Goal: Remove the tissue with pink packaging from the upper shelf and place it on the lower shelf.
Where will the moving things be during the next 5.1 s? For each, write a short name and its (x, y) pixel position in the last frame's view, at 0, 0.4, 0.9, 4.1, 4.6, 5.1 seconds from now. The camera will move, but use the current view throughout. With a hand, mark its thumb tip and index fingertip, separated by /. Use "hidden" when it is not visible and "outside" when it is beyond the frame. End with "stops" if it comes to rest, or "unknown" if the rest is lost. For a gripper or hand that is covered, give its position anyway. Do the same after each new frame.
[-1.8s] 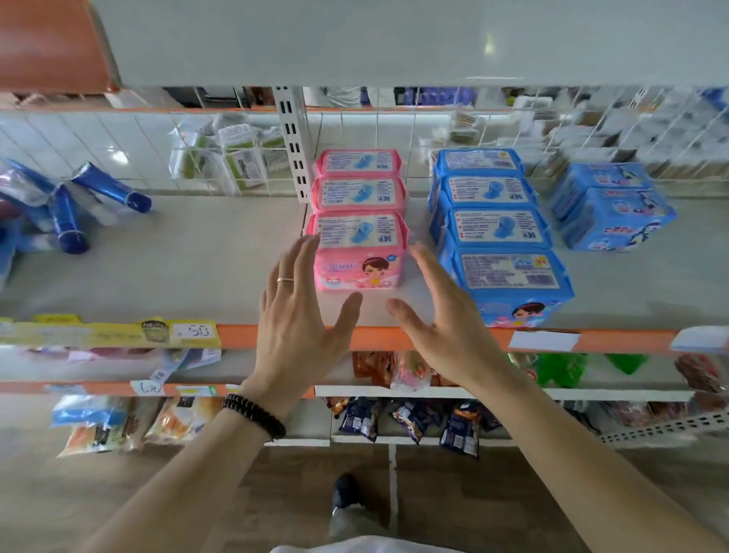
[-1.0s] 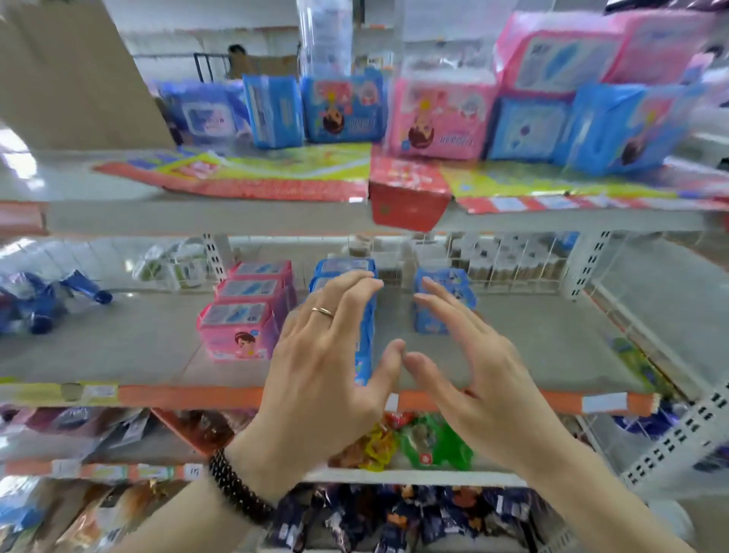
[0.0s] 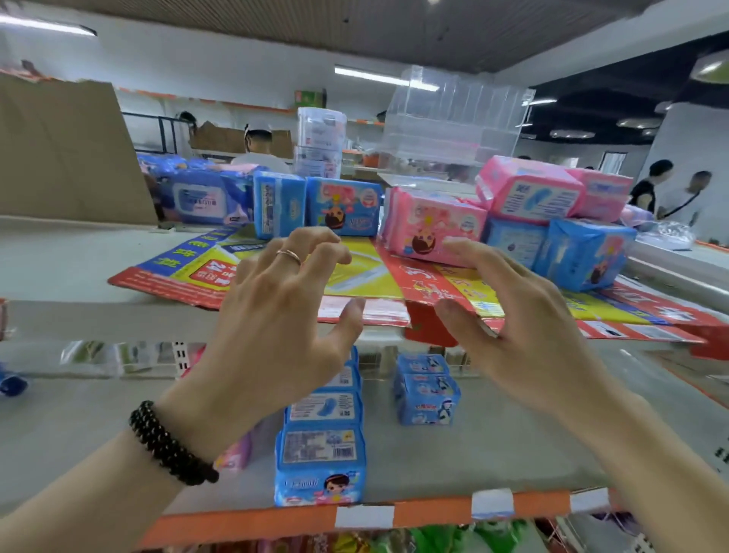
pink tissue pack with cartoon girl: (434, 227) (434, 227) (431, 235) outside (225, 520) (170, 504)
left hand: (361, 305)/(344, 266) (351, 310)/(336, 275) (365, 301)/(338, 269) outside (160, 530)/(169, 507) (105, 513)/(109, 517)
right hand: (440, 303)/(441, 247) (421, 233)/(421, 183) (414, 231)/(419, 196) unknown

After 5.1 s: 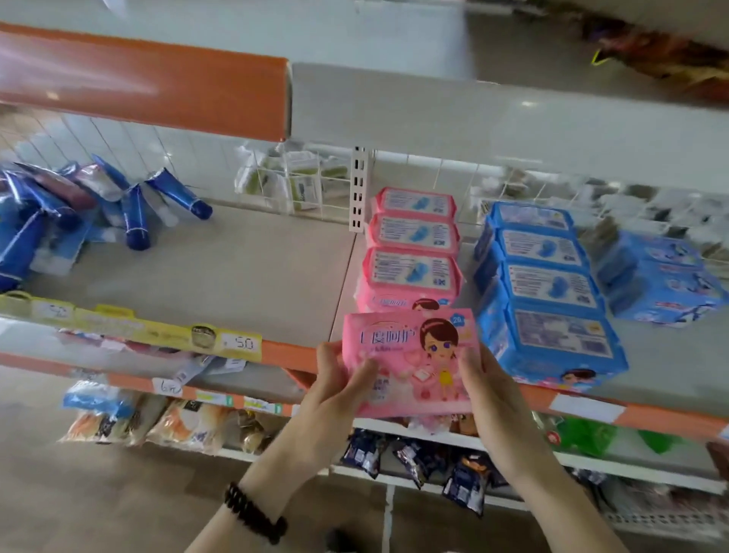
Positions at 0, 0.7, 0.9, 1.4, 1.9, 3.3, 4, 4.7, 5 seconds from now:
pink tissue pack with cartoon girl: (411, 363) (403, 324) (409, 326) (409, 327) (413, 322) stops
left hand: (376, 368)/(364, 366) (374, 346)/(363, 304) (376, 343)/(371, 306) (393, 360)/(368, 303) (396, 348)/(365, 309) (366, 359)/(351, 278) (374, 355)/(355, 284) (394, 353)/(356, 276) (391, 352)/(360, 273)
right hand: (515, 308)/(481, 304) (429, 351)/(450, 302) (436, 361)/(462, 306) (427, 361)/(451, 314) (416, 352)/(434, 321) (426, 368)/(449, 280) (425, 364)/(474, 287) (420, 348)/(436, 301) (411, 357)/(439, 301)

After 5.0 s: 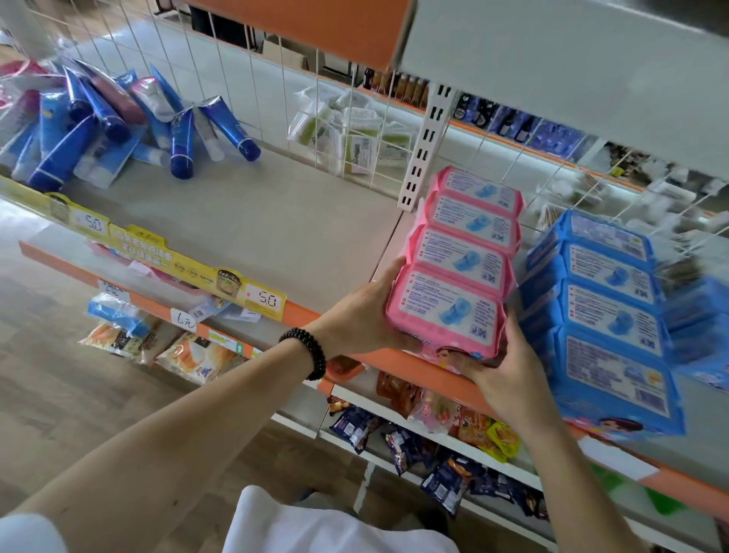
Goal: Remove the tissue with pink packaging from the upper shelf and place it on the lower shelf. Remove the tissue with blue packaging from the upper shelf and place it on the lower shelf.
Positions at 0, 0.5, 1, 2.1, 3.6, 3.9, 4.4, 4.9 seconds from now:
pink tissue pack with cartoon girl: (445, 315) (438, 312) (440, 317) (465, 326) stops
left hand: (419, 346)/(403, 254) (403, 344)/(400, 258) (401, 346)/(379, 272) outside unknown
right hand: (440, 357)/(483, 304) (440, 349)/(473, 304) (443, 365)/(508, 316) outside unknown

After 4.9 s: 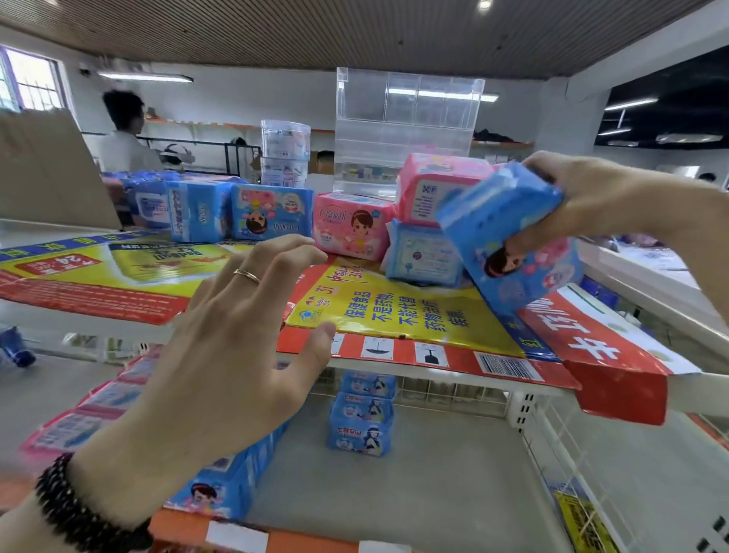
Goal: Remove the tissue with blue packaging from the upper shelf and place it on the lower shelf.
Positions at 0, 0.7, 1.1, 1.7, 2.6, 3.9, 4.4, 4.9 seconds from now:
blue tissue pack with cartoon girl: (509, 237) (277, 239) (147, 390) outside outside (248, 414) (255, 413) (313, 421)
bunch of small blue packs with penguin print: (363, 413) (363, 413) (363, 413) (363, 413) (363, 413) (353, 390) (399, 406) (439, 420)
left hand: (333, 330)/(323, 260) (234, 289)/(183, 201) unknown
right hand: (509, 255)/(501, 199) (321, 204)/(318, 247) unknown

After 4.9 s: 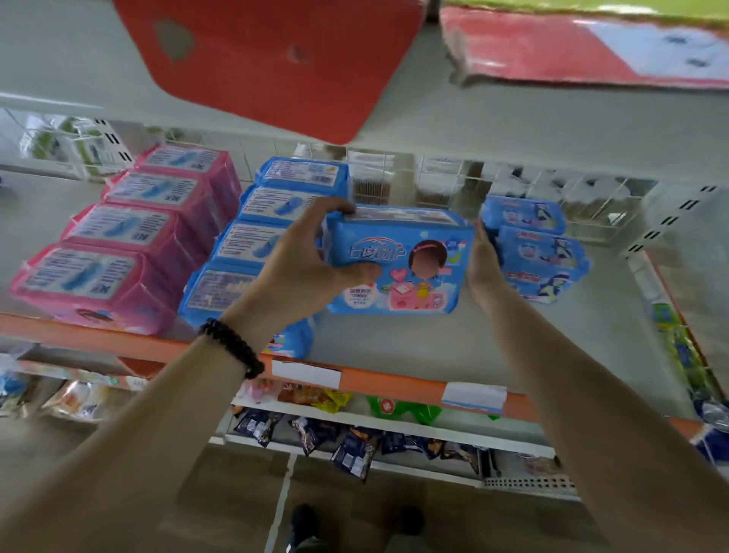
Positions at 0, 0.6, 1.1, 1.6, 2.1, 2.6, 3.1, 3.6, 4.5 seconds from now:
blue tissue pack with cartoon girl: (396, 260) (418, 230) (400, 201) (392, 202) (392, 208) (390, 208) (386, 208) (373, 210) (387, 205)
bunch of small blue packs with penguin print: (533, 247) (556, 249) stops
left hand: (378, 272)/(358, 213) (399, 234)/(388, 187) (375, 207)/(368, 172) (359, 207)/(357, 179) (336, 175)/(309, 152) (303, 189)/(287, 171) (299, 185)/(277, 164) (347, 247)/(345, 195) (374, 228)/(369, 208)
right hand: (482, 223)/(466, 249) (432, 240)/(437, 214) (408, 211)/(429, 180) (402, 217)/(422, 183) (408, 220)/(432, 192) (413, 223)/(429, 200) (401, 232)/(430, 202) (388, 256)/(433, 195) (411, 214)/(423, 194)

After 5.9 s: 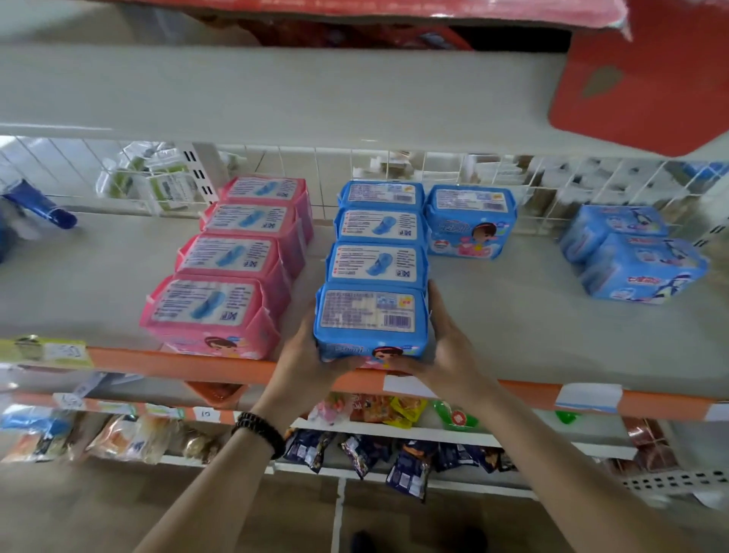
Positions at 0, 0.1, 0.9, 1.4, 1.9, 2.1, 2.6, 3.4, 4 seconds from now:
pink tissue pack with cartoon girl: (210, 315) (210, 315) (210, 315) (203, 317) (211, 313) (209, 313) (168, 332) stops
left hand: (362, 363)/(343, 307) (360, 357)/(343, 303) (212, 381)/(134, 317) (190, 364)/(185, 282) (201, 357)/(208, 307) (196, 357)/(210, 307) (127, 346)/(121, 292) unknown
right hand: (381, 354)/(423, 270) (376, 351)/(414, 270) (242, 415)/(289, 305) (219, 365)/(295, 275) (209, 357)/(254, 283) (202, 350)/(260, 275) (231, 367)/(291, 280) unknown

